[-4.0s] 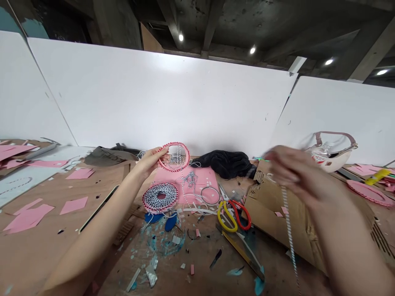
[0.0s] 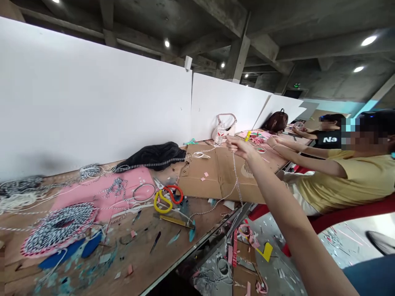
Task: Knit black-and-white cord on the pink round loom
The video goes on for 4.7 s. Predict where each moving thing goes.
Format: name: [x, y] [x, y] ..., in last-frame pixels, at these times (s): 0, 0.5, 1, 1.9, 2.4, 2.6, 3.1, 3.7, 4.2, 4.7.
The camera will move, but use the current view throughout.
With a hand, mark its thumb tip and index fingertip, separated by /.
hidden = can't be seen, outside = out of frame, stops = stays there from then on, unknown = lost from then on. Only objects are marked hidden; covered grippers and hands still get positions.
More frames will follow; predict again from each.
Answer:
pink round loom: hidden hidden [50, 178] [78, 185] [19, 154] outside [80, 168] [86, 168] [85, 166] [82, 165]
black-and-white cord: [236, 177] [212, 226] [203, 223] [204, 224] [187, 219] [176, 216] [131, 203] [128, 198] [127, 200] [125, 203]
right hand: [224, 135]/[225, 140] [193, 216]/[192, 211] [198, 219]/[202, 220] [199, 218]/[201, 222] unknown

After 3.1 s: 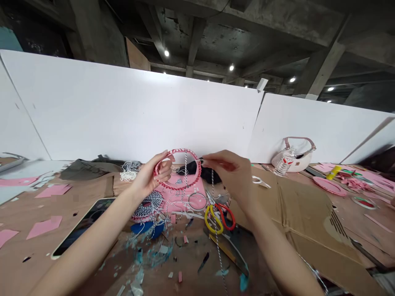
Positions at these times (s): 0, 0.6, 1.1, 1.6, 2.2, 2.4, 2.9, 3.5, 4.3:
black-and-white cord: [215, 218] [203, 207] [202, 209] [200, 210] [195, 211] [197, 214] [197, 215] [201, 199] [201, 199]
left hand: [170, 152]/[163, 167] [171, 158]/[167, 168] [174, 160]/[169, 168] [179, 167]/[173, 165] [179, 170]/[171, 166] [179, 170]/[172, 166] [180, 169]/[175, 167] [177, 167]/[178, 168] [178, 173]/[179, 172]
right hand: [210, 162]/[206, 161] [194, 158]/[192, 160] [192, 159]/[189, 161] [182, 166]/[177, 166] [182, 167]/[179, 169] [181, 167]/[177, 170] [182, 168]/[178, 171] [199, 157]/[196, 157] [198, 159]/[192, 156]

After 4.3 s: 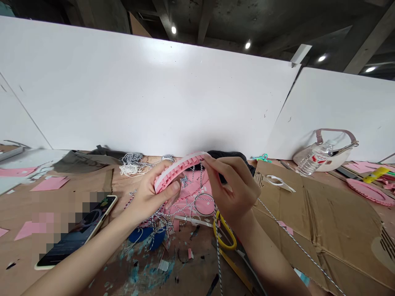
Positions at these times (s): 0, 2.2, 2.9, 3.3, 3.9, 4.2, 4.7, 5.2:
pink round loom: [183, 173] [181, 188] [181, 178] [185, 178] [181, 180] [179, 185] [166, 211] [168, 217]
black-and-white cord: [218, 243] [217, 238] [203, 239] [200, 239] [189, 235] [193, 236] [243, 152] [294, 226]
left hand: [180, 184]/[181, 180] [185, 204]/[189, 186] [188, 186]/[183, 161] [178, 175]/[185, 172] [173, 170]/[173, 171] [176, 172]/[180, 171] [188, 203]/[183, 209] [190, 209]/[182, 213]
right hand: [211, 164]/[202, 161] [196, 175]/[196, 168] [186, 178]/[191, 163] [179, 183]/[185, 171] [174, 182]/[178, 176] [178, 179]/[181, 181] [288, 121]/[290, 128] [291, 165]/[290, 167]

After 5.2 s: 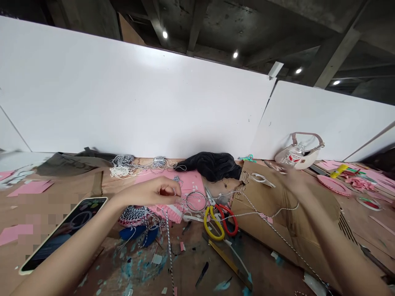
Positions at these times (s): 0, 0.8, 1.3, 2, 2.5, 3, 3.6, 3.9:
pink round loom: [162, 210] [152, 200] [142, 184] [152, 198] [147, 195] [156, 206] [162, 209] [170, 217]
black-and-white cord: [272, 214] [208, 194] [276, 196] [208, 180] [204, 210] [198, 255] [190, 250] [194, 266]
left hand: [182, 202]/[174, 206] [171, 187]/[164, 193] [154, 172]/[154, 177] [175, 186]/[172, 187] [163, 182]/[160, 191] [177, 188]/[174, 190] [185, 195]/[181, 192] [191, 203]/[187, 200]
right hand: [268, 163]/[268, 164] [232, 203]/[233, 208] [381, 213]/[382, 229] [233, 179]/[228, 188] unknown

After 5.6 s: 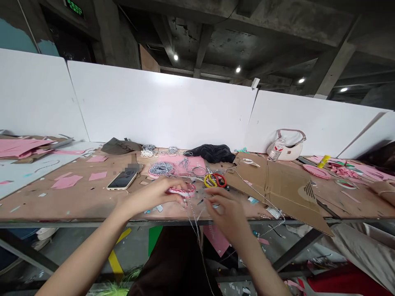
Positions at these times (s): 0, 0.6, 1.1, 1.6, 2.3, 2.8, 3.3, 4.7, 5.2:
pink round loom: [179, 190] [180, 198] [156, 186] [168, 190] [172, 203] [120, 187] hidden [139, 204] [130, 147]
black-and-white cord: [196, 224] [212, 190] [204, 212] [192, 245] [220, 200] hidden hidden hidden hidden
left hand: [187, 199]/[188, 195] [186, 210]/[186, 200] [161, 193]/[157, 192] [174, 201]/[172, 193] [180, 223]/[180, 210] [116, 194]/[121, 189] unknown
right hand: [211, 198]/[209, 205] [240, 185]/[235, 190] unknown

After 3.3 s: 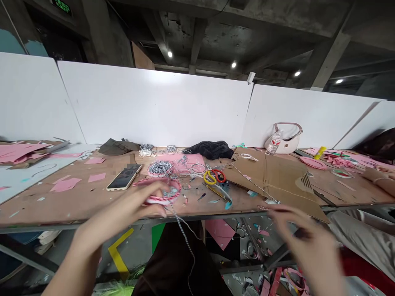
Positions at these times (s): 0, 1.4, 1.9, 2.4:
pink round loom: hidden [139, 201] [127, 146] [165, 147]

